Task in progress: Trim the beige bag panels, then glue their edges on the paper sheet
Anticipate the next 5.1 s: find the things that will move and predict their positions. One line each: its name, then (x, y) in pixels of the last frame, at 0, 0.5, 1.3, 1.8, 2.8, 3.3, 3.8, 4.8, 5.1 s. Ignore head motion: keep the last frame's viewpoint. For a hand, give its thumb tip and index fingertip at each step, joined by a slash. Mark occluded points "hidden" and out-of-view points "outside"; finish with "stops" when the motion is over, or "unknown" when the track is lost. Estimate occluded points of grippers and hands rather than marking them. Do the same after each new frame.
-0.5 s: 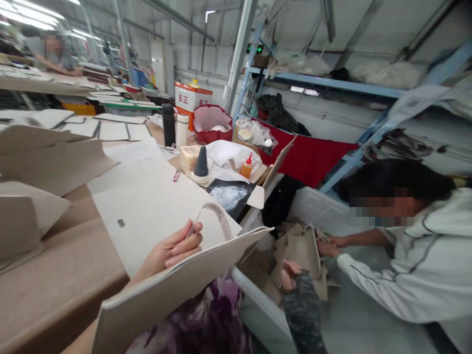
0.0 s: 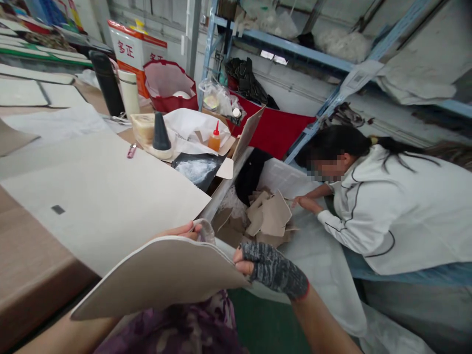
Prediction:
beige bag panel with handle: (162, 277) (203, 273) (204, 279) (209, 283) (219, 281) (209, 272) (216, 279) (209, 276) (215, 288)
right hand: (235, 264)/(234, 271) (237, 270)/(238, 274) (214, 270)/(219, 277) (223, 264)/(227, 270) unknown

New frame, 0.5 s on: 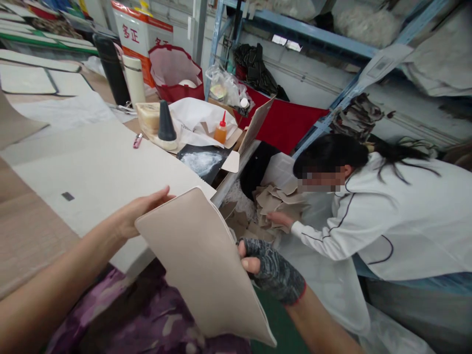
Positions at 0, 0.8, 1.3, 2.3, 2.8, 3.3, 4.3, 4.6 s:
beige bag panel with handle: (206, 265) (207, 271) (212, 275) (222, 274) (213, 264) (219, 272) (212, 268) (218, 280)
left hand: (175, 188)/(186, 206) (226, 259)/(218, 282) (214, 258)/(212, 278) (218, 276)/(210, 294) (227, 257)/(223, 278) (196, 235)/(203, 231) (217, 261)/(217, 259) (206, 264)/(206, 269)
right hand: (241, 265)/(241, 268) (217, 263)/(222, 271) (227, 258)/(231, 263) unknown

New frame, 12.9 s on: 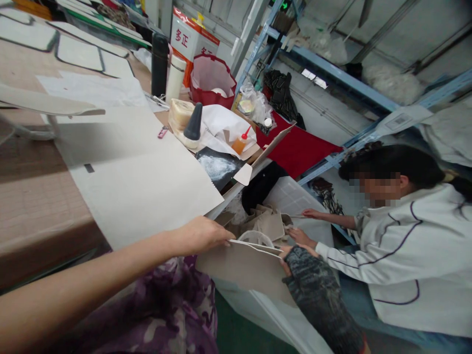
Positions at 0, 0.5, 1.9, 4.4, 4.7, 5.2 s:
beige bag panel with handle: (247, 267) (224, 294) (193, 306) hidden hidden hidden
beige bag panel with handle: (46, 102) (46, 102) (46, 102) (153, 253) (173, 301) (195, 245)
left hand: (226, 244)/(231, 246) (235, 262)/(236, 265) (208, 265)/(201, 269) (157, 226)/(165, 241) (189, 251)/(191, 268) (164, 236)/(182, 220)
right hand: (288, 264)/(279, 255) (261, 266)/(258, 267) (227, 273)/(225, 277) unknown

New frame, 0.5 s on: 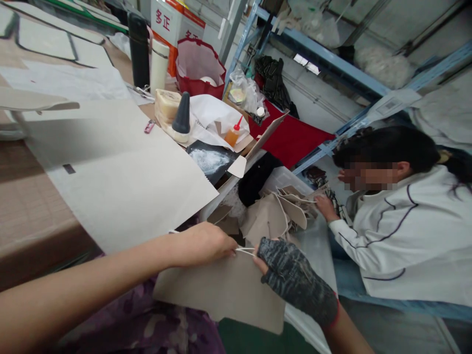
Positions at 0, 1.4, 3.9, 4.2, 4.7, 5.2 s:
beige bag panel with handle: (221, 287) (191, 301) hidden hidden hidden hidden
beige bag panel with handle: (35, 100) (35, 100) (148, 251) (163, 292) (186, 241) (182, 252)
left hand: (231, 256)/(232, 258) (205, 260)/(198, 264) (141, 228)/(152, 242) (178, 251)/(183, 268) (151, 237)/(174, 218) (162, 210)/(160, 216)
right hand: (257, 257)/(254, 258) (224, 267)/(222, 270) unknown

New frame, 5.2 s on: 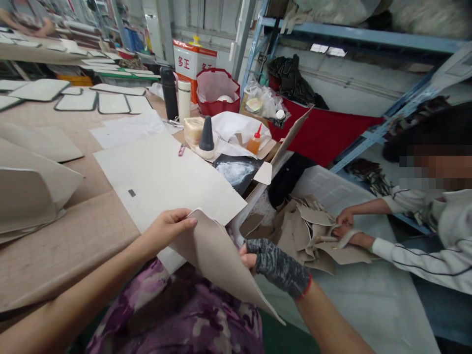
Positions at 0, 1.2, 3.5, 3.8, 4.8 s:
beige bag panel with handle: (220, 260) (222, 264) (237, 273) (237, 269) (225, 283)
left hand: (199, 221)/(197, 226) (233, 243)/(222, 254) (209, 241)/(218, 247) (210, 259)/(211, 274) (238, 261)/(237, 263)
right hand: (242, 259)/(242, 265) (227, 249)/(227, 254) (285, 263)/(276, 257) (282, 249)/(274, 250) (262, 242)/(263, 243)

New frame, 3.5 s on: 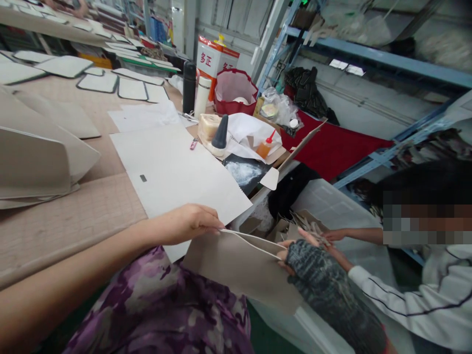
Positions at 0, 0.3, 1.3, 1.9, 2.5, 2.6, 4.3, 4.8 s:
beige bag panel with handle: (242, 267) (242, 264) (231, 274) (234, 268) (243, 276) (246, 277) hidden hidden
beige bag panel with handle: (33, 165) (33, 165) (33, 165) (33, 165) (33, 165) (33, 165) (33, 165) outside
left hand: (222, 233)/(228, 240) (220, 250)/(218, 265) (243, 257)/(240, 258) (237, 251)/(235, 262) (253, 251)/(256, 258) (255, 251)/(257, 257) (178, 191)/(183, 182) outside
right hand: (288, 266)/(280, 258) (287, 251)/(278, 252) (273, 240)/(271, 243) (281, 246)/(277, 244) (272, 250)/(271, 249) (268, 250)/(269, 251) unknown

